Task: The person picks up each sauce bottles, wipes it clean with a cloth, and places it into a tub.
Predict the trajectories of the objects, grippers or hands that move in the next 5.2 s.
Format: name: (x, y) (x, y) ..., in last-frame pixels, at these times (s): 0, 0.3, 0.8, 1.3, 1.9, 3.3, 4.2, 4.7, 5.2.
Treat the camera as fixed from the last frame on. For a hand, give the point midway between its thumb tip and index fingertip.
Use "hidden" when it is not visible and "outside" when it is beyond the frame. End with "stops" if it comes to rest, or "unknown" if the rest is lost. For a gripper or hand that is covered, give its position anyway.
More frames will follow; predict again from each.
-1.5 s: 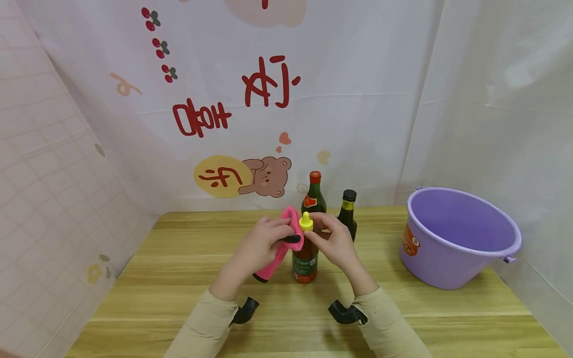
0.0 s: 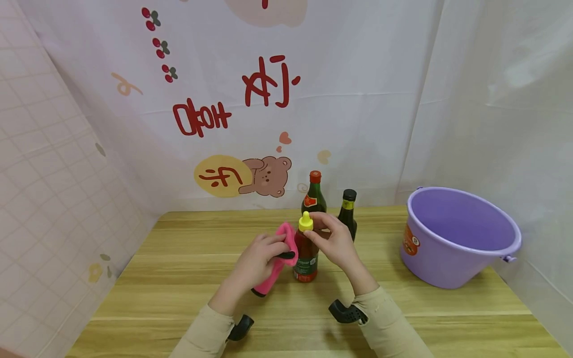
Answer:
pink cloth with black trim: (278, 266) (276, 269) (277, 276) (276, 280) (276, 283) (265, 268) (279, 246) (283, 250) (282, 256)
left hand: (288, 257) (287, 259) (286, 268) (287, 272) (287, 275) (272, 260) (289, 234) (294, 237) (293, 245)

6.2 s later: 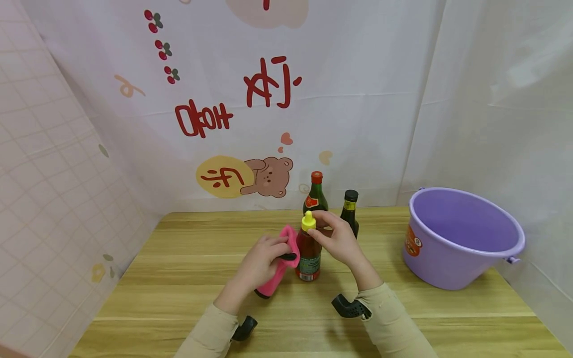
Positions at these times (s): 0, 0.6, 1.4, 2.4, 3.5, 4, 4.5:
pink cloth with black trim: (279, 268) (279, 277) (278, 284) (276, 249) (285, 257) (283, 263) (282, 267)
left hand: (290, 258) (291, 268) (291, 276) (284, 235) (295, 245) (293, 251) (292, 254)

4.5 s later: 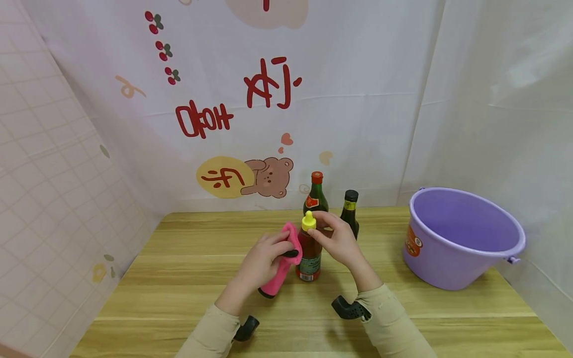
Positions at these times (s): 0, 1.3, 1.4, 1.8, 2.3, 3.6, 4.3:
pink cloth with black trim: (282, 267) (279, 281) (280, 281) (280, 282) (277, 282) (267, 253) (278, 246)
left hand: (292, 254) (292, 274) (293, 275) (292, 277) (289, 276) (277, 243) (286, 231)

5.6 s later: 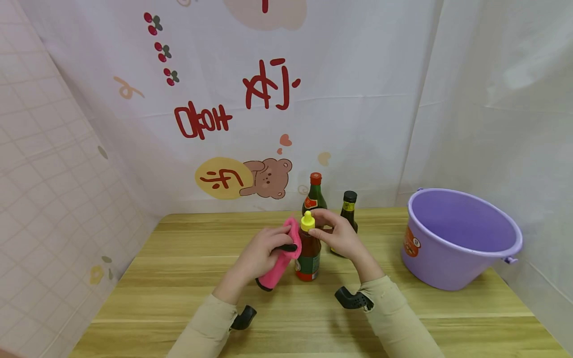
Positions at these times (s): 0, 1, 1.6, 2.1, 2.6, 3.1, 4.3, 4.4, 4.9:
pink cloth with black trim: (282, 260) (279, 277) (278, 281) (274, 275) (274, 252) (285, 252) (284, 260) (284, 261) (281, 267)
left hand: (289, 248) (289, 267) (289, 273) (282, 267) (282, 240) (294, 239) (293, 249) (292, 250) (291, 255)

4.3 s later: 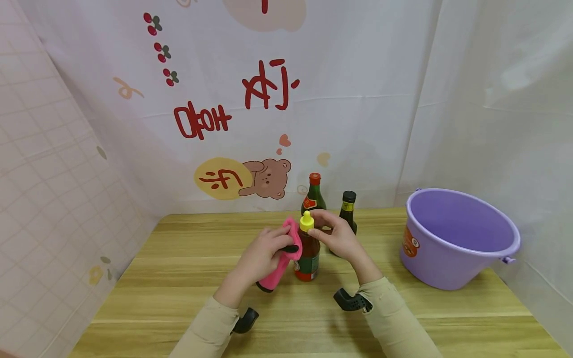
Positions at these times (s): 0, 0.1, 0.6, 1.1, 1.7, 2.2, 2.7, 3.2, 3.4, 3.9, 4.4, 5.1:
pink cloth with black trim: (283, 260) (283, 261) (280, 267) (280, 274) (279, 280) (280, 281) (274, 280) (267, 270) (265, 269) (261, 268) (258, 267) (256, 265)
red sauce bottle with yellow cap: (307, 253) (307, 253) (307, 252) (307, 252) (307, 252) (307, 252) (306, 252) (307, 252) (307, 253) (307, 252) (310, 252) (349, 223)
left hand: (292, 249) (291, 250) (290, 255) (289, 263) (289, 273) (289, 276) (282, 272) (275, 263) (272, 262) (268, 260) (264, 258) (260, 257)
right hand: (309, 224) (309, 224) (309, 224) (309, 224) (310, 224) (309, 224) (309, 224) (306, 224) (306, 225) (304, 227) (309, 228) (362, 193)

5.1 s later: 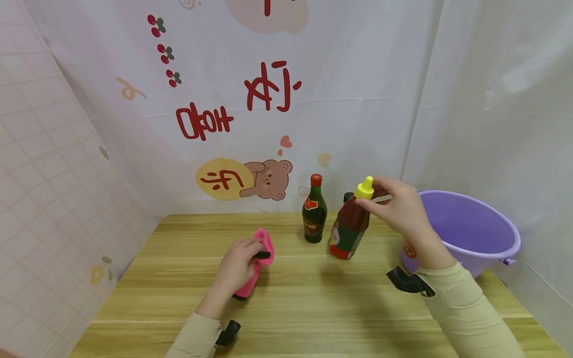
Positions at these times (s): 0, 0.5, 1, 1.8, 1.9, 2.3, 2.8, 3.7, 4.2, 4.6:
pink cloth with black trim: (257, 266) (255, 269) (247, 269) (240, 272) (240, 272) (240, 273) (241, 273) (243, 273) (248, 272) (255, 270)
red sauce bottle with yellow cap: (350, 224) (411, 190) (436, 203) (470, 220) (469, 224) (469, 232) stops
left hand: (261, 258) (260, 259) (253, 260) (246, 263) (245, 263) (245, 264) (245, 265) (248, 265) (253, 262) (260, 261)
right hand: (363, 194) (439, 155) unknown

